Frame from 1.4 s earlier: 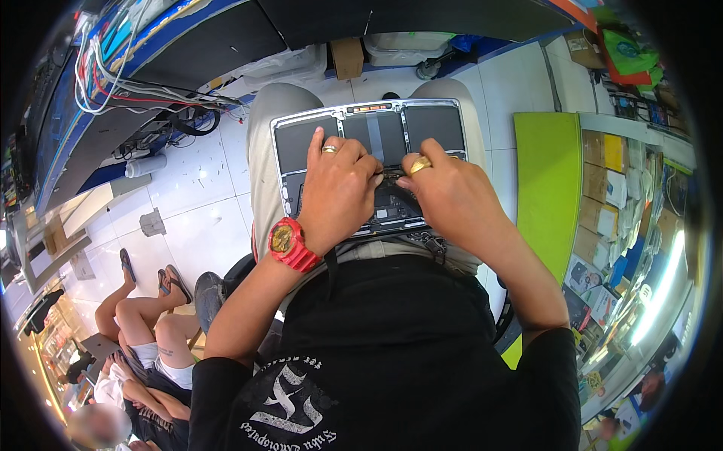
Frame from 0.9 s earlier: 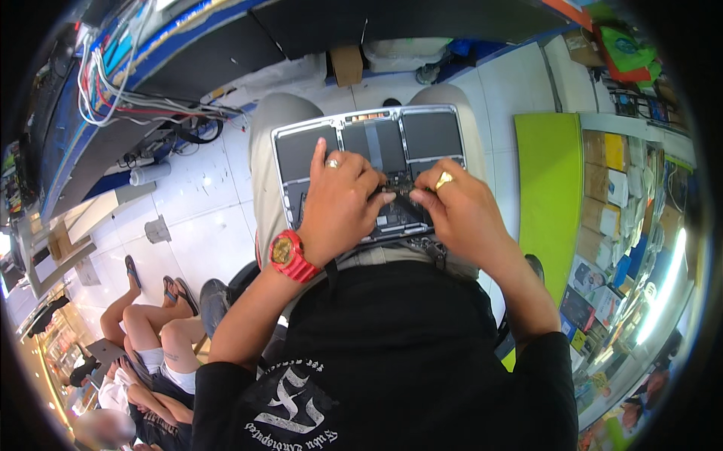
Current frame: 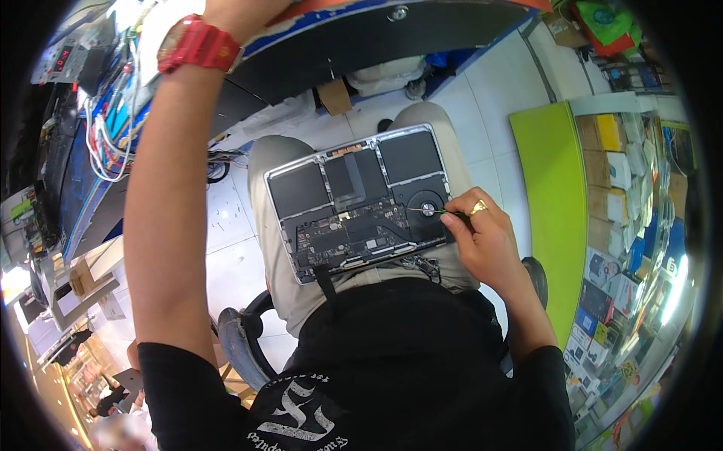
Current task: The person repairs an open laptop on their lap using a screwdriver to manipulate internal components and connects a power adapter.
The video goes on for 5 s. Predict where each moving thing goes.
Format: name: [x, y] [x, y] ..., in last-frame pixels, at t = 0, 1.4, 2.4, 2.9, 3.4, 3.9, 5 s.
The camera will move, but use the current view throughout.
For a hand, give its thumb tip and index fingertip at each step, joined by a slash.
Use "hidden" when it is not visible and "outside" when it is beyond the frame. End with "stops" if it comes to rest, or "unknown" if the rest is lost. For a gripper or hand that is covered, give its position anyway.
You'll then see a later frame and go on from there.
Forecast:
green-handled precision screwdriver: [450, 213] [434, 210] [437, 214] [463, 220] [460, 220] [427, 226] [386, 217]
left hand: outside [354, 218]/[361, 209] [341, 219]/[352, 218] [360, 213]/[357, 213] stops
right hand: [446, 216]/[451, 212] [436, 213]/[440, 209] [432, 219]/[436, 212] [447, 222]/[457, 220] [445, 221]/[454, 219] [423, 232]/[428, 215] [394, 218]/[397, 214]

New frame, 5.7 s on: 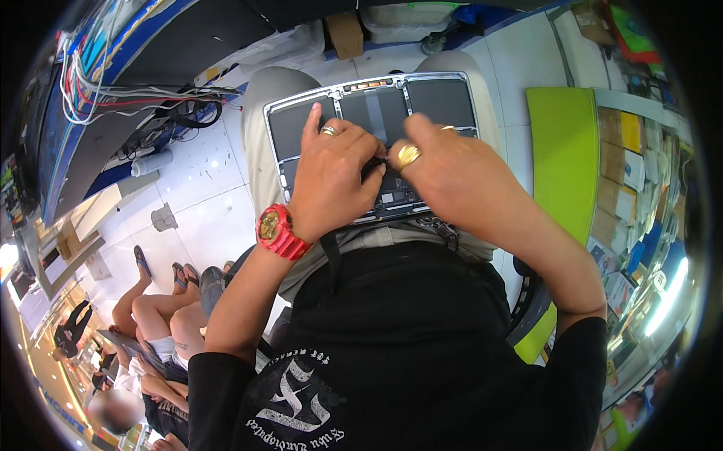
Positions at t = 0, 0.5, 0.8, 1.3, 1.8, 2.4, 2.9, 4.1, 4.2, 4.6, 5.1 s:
green-handled precision screwdriver: [389, 160] [401, 159] [403, 159] [404, 159] [411, 163] [444, 186] [447, 157] [417, 156] [425, 151] [433, 154] [420, 162]
left hand: [376, 167]/[375, 159] [378, 167]/[377, 157] [378, 167]/[378, 156] [361, 166]/[359, 130] [339, 163]/[330, 130] [397, 195]/[390, 183] [368, 163]/[367, 156] outside outside unknown
right hand: [405, 168]/[416, 161] [415, 165]/[426, 160] [411, 165]/[422, 158] [417, 166]/[420, 157] [414, 168]/[426, 164] [442, 184]/[448, 183] [446, 162]/[455, 162] [422, 162]/[436, 156] [428, 157]/[439, 150] [436, 157]/[447, 154] [434, 167]/[443, 163]

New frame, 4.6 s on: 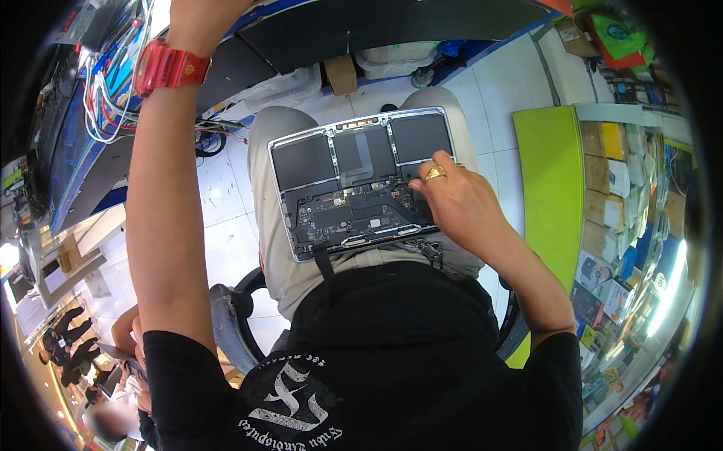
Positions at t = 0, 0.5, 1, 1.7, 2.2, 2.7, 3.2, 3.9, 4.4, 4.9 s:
green-handled precision screwdriver: [413, 183] [403, 190] [405, 184] [407, 182] [412, 181] [437, 176] [456, 172] [483, 168] [503, 173] [498, 168]
left hand: outside [353, 135]/[347, 111] [377, 190]/[375, 181] [372, 192]/[371, 181] [373, 193]/[373, 185] [388, 194]/[386, 178] [390, 177]/[390, 173] outside outside [371, 197]/[377, 176]
right hand: [416, 185]/[426, 182] [415, 194]/[423, 190] [417, 185]/[423, 178] [422, 187]/[421, 176] [433, 189]/[419, 177] [437, 180]/[437, 175] [449, 175]/[449, 168] [476, 168]/[478, 163] [493, 171]/[499, 166] [482, 164]/[484, 167]

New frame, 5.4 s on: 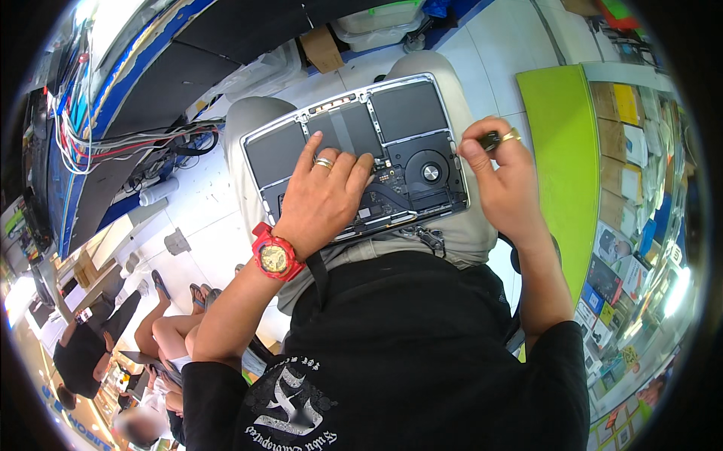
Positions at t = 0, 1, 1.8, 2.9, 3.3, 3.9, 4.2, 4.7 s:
green-handled precision screwdriver: [485, 143] [392, 162] [387, 153] [378, 169] [422, 158] hidden hidden hidden
left hand: [362, 177]/[366, 157] [360, 171]/[365, 153] [359, 159]/[359, 152] [361, 160]/[362, 149] [362, 166]/[360, 150] [368, 211]/[369, 177] [371, 213]/[371, 177] [374, 209]/[370, 175]
right hand: [459, 148]/[462, 146] [401, 161]/[394, 153] [397, 158]/[391, 146] [391, 165]/[380, 159] [420, 161]/[412, 153] [421, 185]/[391, 165] [421, 186]/[392, 169] [421, 186]/[398, 169]

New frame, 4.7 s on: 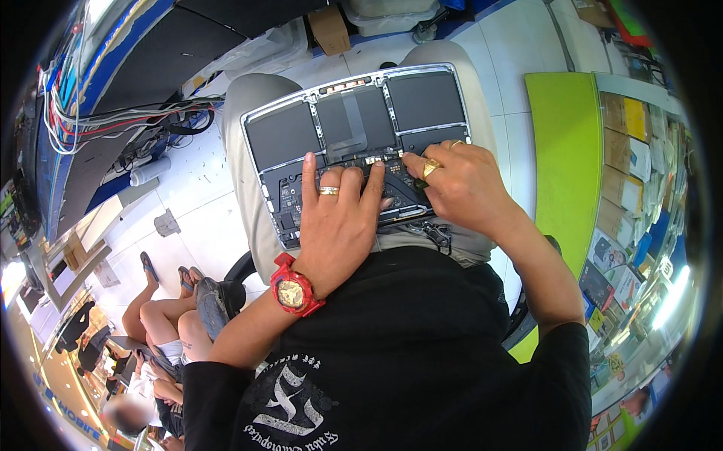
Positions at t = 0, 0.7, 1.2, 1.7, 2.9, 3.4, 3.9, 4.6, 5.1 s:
green-handled precision screwdriver: hidden [401, 163] [416, 155] [413, 165] hidden hidden hidden hidden hidden
right hand: [430, 180]/[408, 160] [406, 162]/[400, 151] [415, 157]/[417, 152] [419, 167]/[412, 153] [429, 179]/[406, 160] stops

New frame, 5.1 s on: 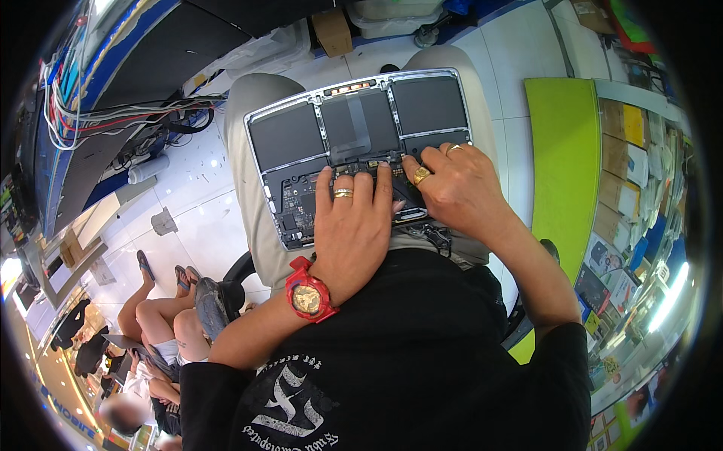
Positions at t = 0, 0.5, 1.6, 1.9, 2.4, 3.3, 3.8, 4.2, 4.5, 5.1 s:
green-handled precision screwdriver: hidden [431, 166] [604, 4] hidden hidden hidden [467, 145] [453, 147] [451, 147] [438, 153]

